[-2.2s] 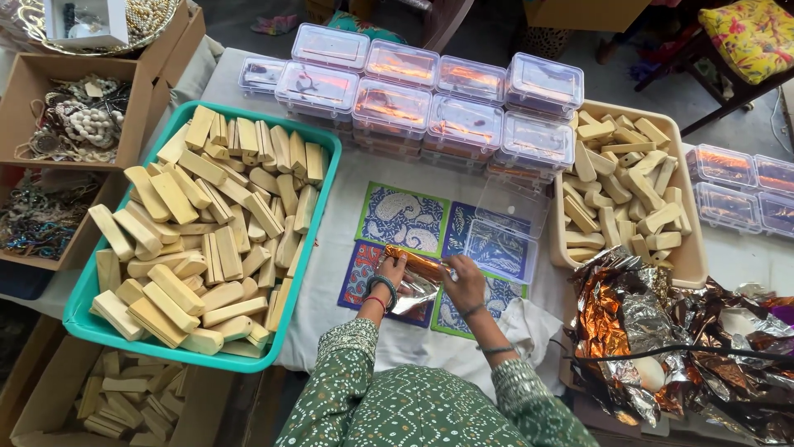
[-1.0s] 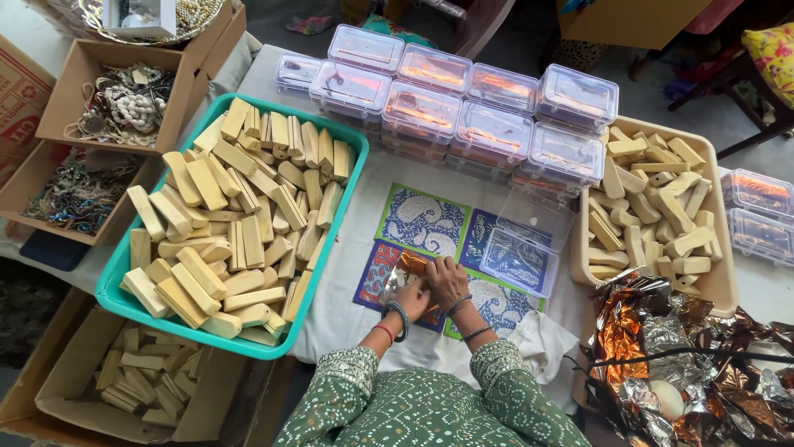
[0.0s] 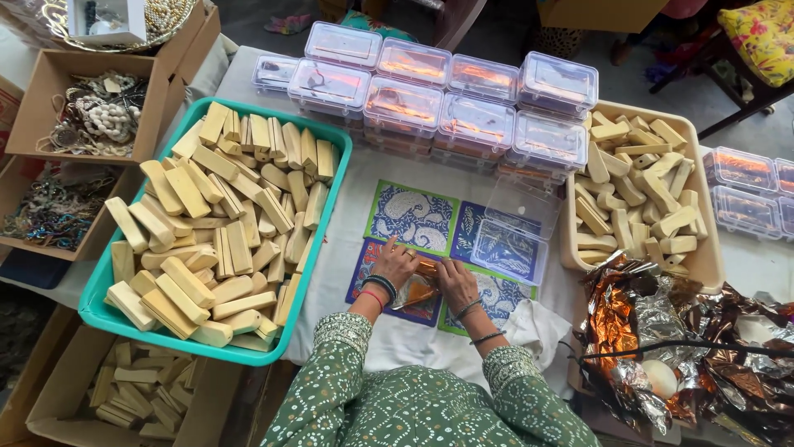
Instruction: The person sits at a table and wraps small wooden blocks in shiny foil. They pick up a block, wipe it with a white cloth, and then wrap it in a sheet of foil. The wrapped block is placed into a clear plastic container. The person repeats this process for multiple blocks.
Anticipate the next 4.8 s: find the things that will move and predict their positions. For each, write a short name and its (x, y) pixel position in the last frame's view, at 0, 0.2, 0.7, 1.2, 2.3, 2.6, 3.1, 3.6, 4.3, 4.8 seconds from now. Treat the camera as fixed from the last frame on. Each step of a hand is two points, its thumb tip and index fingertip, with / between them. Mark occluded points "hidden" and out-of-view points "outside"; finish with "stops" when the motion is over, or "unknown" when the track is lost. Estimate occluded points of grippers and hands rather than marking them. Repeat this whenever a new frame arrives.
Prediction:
block wrapped in copper foil: (422, 267) (420, 265) (418, 267) (409, 265) (408, 266) (406, 266) (402, 272) (403, 278) (403, 282) (400, 296)
left hand: (410, 263)/(412, 262) (410, 267)/(410, 267) (407, 280)/(409, 271) (426, 339)/(427, 311) (431, 310)/(425, 279) (432, 309)/(426, 283) (428, 346)/(429, 313) (428, 346)/(430, 314) (418, 352)/(429, 319) (419, 350)/(420, 324)
right hand: (436, 279)/(437, 262) (438, 285)/(434, 265) (426, 278)/(426, 261) (424, 278)/(425, 257) (423, 276)/(426, 261) (420, 279)/(424, 264) (419, 285)/(418, 274) (424, 293)/(417, 278) (419, 293)/(419, 278) (416, 307)/(423, 297)

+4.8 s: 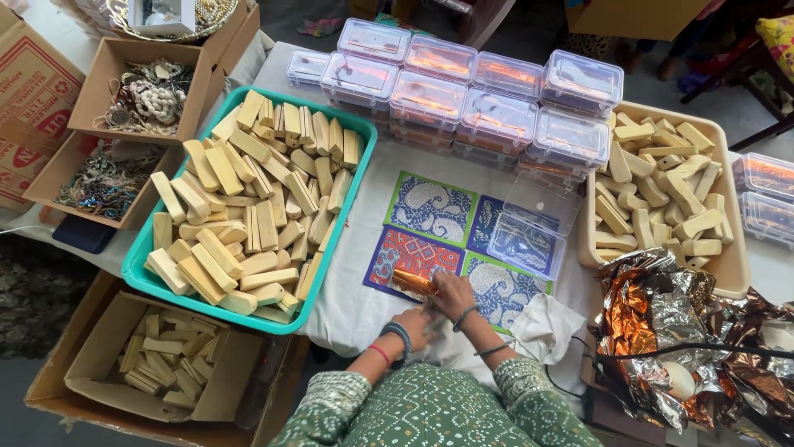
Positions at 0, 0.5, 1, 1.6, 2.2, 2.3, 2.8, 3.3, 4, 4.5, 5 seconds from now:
block wrapped in copper foil: (414, 283) (410, 288) (409, 292) (428, 275) (466, 260) (472, 257) (505, 242) (507, 237) (508, 235) (520, 235) (521, 232)
left hand: (430, 336)/(433, 311) (408, 292)/(411, 303) (401, 288)/(406, 301) (421, 272)/(419, 266) (451, 252)/(448, 248) (459, 251)/(455, 245) (476, 245)/(469, 241) (490, 242)/(493, 226) (502, 260)/(501, 233) stops
right hand: (430, 294)/(436, 284) (433, 308)/(430, 296) (424, 307)/(427, 286) (437, 296)/(447, 279) (496, 271)/(504, 259) (496, 266)/(505, 253) (517, 249)/(515, 243) (521, 242)/(523, 236) (519, 239)/(520, 234) (532, 263)/(543, 249) (531, 257)/(546, 243)

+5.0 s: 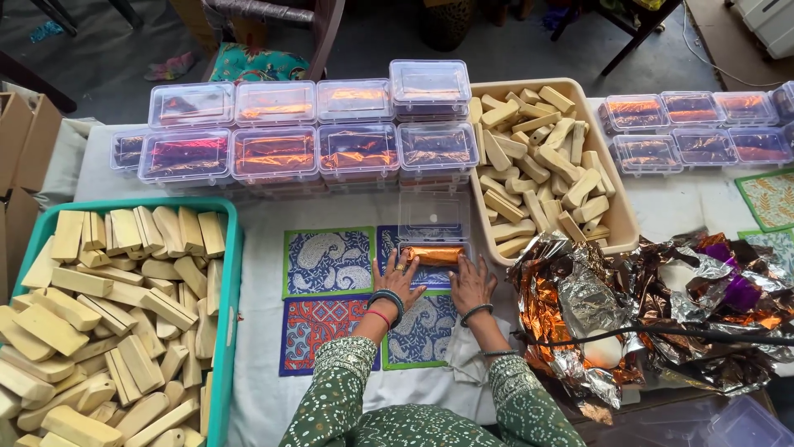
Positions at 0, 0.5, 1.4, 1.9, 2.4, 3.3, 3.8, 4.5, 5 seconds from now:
white wiping cloth: (465, 355) (465, 355) (465, 355) (457, 329) (463, 341) (442, 336) (360, 323) (372, 298) (340, 374)
pale wooden block: hidden hidden hidden hidden hidden (334, 286) (371, 312) (368, 308) (348, 290)
left hand: (425, 285)/(416, 256) (425, 285)/(417, 257) (308, 338)/(305, 330) (119, 373)/(116, 363) (173, 337)/(136, 338) (319, 300)/(325, 286) (363, 308)/(371, 300) (350, 312)/(362, 303) (340, 297)/(354, 290)
right hand: (451, 274)/(461, 254) (450, 272)/(453, 251) (423, 300)/(426, 285) (448, 324)/(461, 299) (464, 329)/(484, 307) (456, 305)/(460, 296) (377, 273)/(377, 261) (392, 258)/(391, 251) (367, 343)/(355, 323)

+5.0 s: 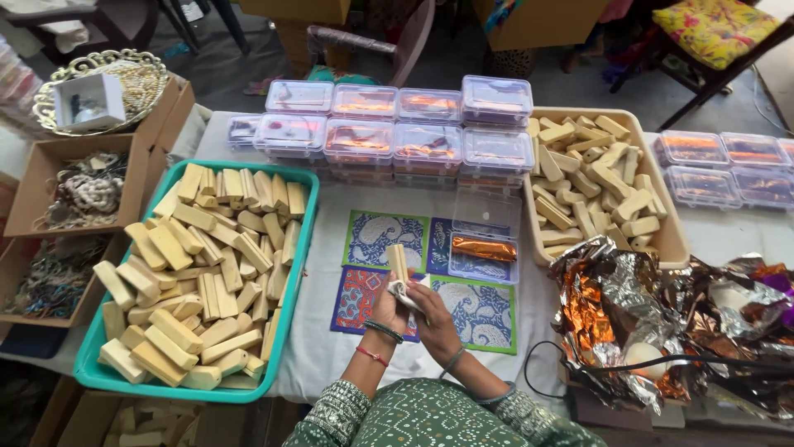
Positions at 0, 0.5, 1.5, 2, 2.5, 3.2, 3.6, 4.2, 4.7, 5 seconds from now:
white wiping cloth: (404, 296) (418, 250) (410, 285) (417, 275) (423, 276) (405, 291) (415, 267) (403, 290) (408, 302) (409, 265)
pale wooden block: (398, 267) (417, 290) (391, 257) (393, 261) (397, 270) (389, 272) (400, 281) (381, 268) (387, 272) (404, 291)
left hand: (391, 272)/(404, 268) (413, 276)/(422, 276) (383, 257)/(390, 250) (390, 265)/(383, 259) (393, 268)/(396, 260) (381, 266)/(395, 259) (396, 273)/(411, 278) (386, 266)/(392, 266) (374, 259)/(389, 256) (394, 266)/(411, 264)
right hand: (414, 309)/(407, 287) (424, 233)/(419, 230) (410, 303)/(411, 280) (414, 292)/(415, 269) (422, 286)/(426, 271) (410, 307)/(403, 288) (422, 279)/(416, 265) (402, 280)/(402, 273) (400, 302)/(401, 287) (407, 272)/(403, 255)

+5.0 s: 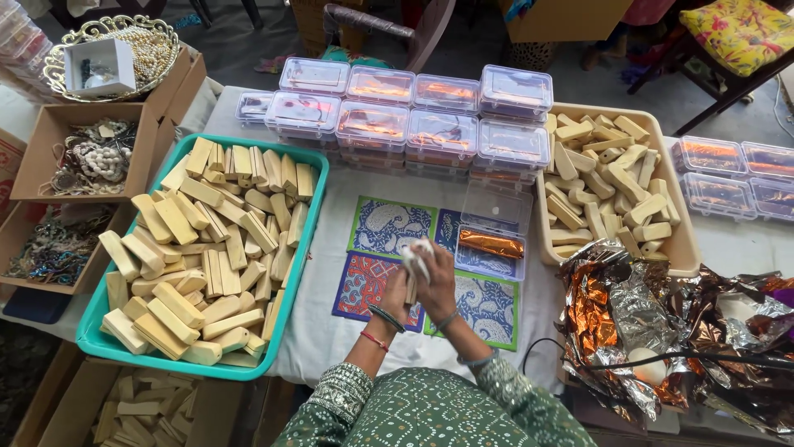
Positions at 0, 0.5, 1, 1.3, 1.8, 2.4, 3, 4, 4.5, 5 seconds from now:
white wiping cloth: (418, 258) (416, 291) (524, 330) stops
pale wooden block: (411, 283) (401, 268) (407, 279) (412, 277) (416, 280) (415, 278) (412, 272) (397, 268) stops
silver and brown foil sheet: hidden hidden hidden hidden (644, 313) (698, 340) (689, 341) (457, 320) (436, 274) (400, 309)
left hand: (403, 258)/(420, 257) (398, 260)/(406, 259) (396, 271)/(383, 259) (403, 275)/(385, 259) (411, 292)/(391, 263) (408, 288)/(388, 261) (410, 285)/(391, 256) (392, 280)/(382, 270) (371, 283)/(381, 288) (383, 314)/(376, 293)
right hand: (417, 264)/(414, 247) (416, 300)/(414, 280) (501, 372)/(507, 351) (610, 420)/(608, 421) (617, 304)/(623, 304) (724, 357)/(716, 356) (728, 358)/(721, 353) (489, 310)/(481, 311) (477, 275)/(471, 272) (396, 354)/(390, 342)

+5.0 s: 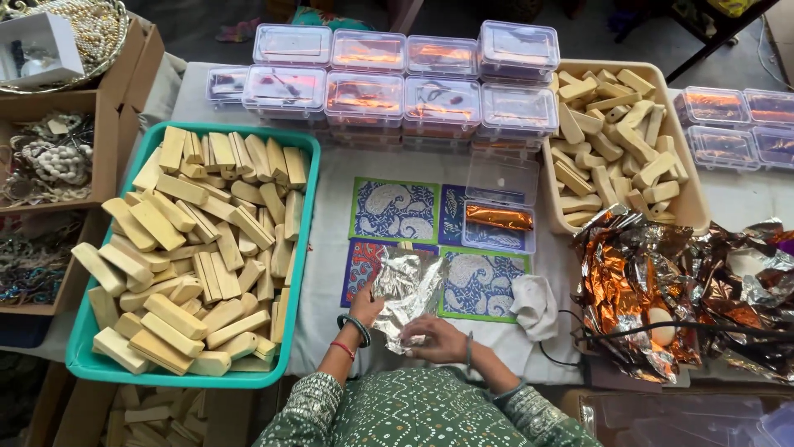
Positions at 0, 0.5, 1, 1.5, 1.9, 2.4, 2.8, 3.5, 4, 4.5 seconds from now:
pale wooden block: (404, 246) (409, 249) (458, 234) (434, 269) (437, 266) (423, 243) (405, 242) (406, 245) stops
silver and brown foil sheet: (408, 293) (389, 311) (408, 298) (412, 276) (409, 280) (404, 272) (395, 271) (398, 276) (399, 276) (391, 269)
left hand: (389, 298)/(379, 277) (375, 313)/(377, 293) (388, 288)/(389, 265) (386, 269)/(383, 271) (415, 278)/(417, 261) (439, 299)/(434, 262) (436, 309)/(429, 270) (434, 327)/(434, 287) (436, 325)/(435, 285) (425, 288)/(413, 276)
right hand: (412, 343)/(404, 331) (402, 258)/(418, 247) (449, 240)/(457, 230) (433, 262)/(431, 257) (438, 258)/(438, 258) (425, 255)/(430, 240) (407, 249)/(404, 235) (405, 253)/(404, 239) (424, 238)/(424, 233) (424, 260)/(418, 249)

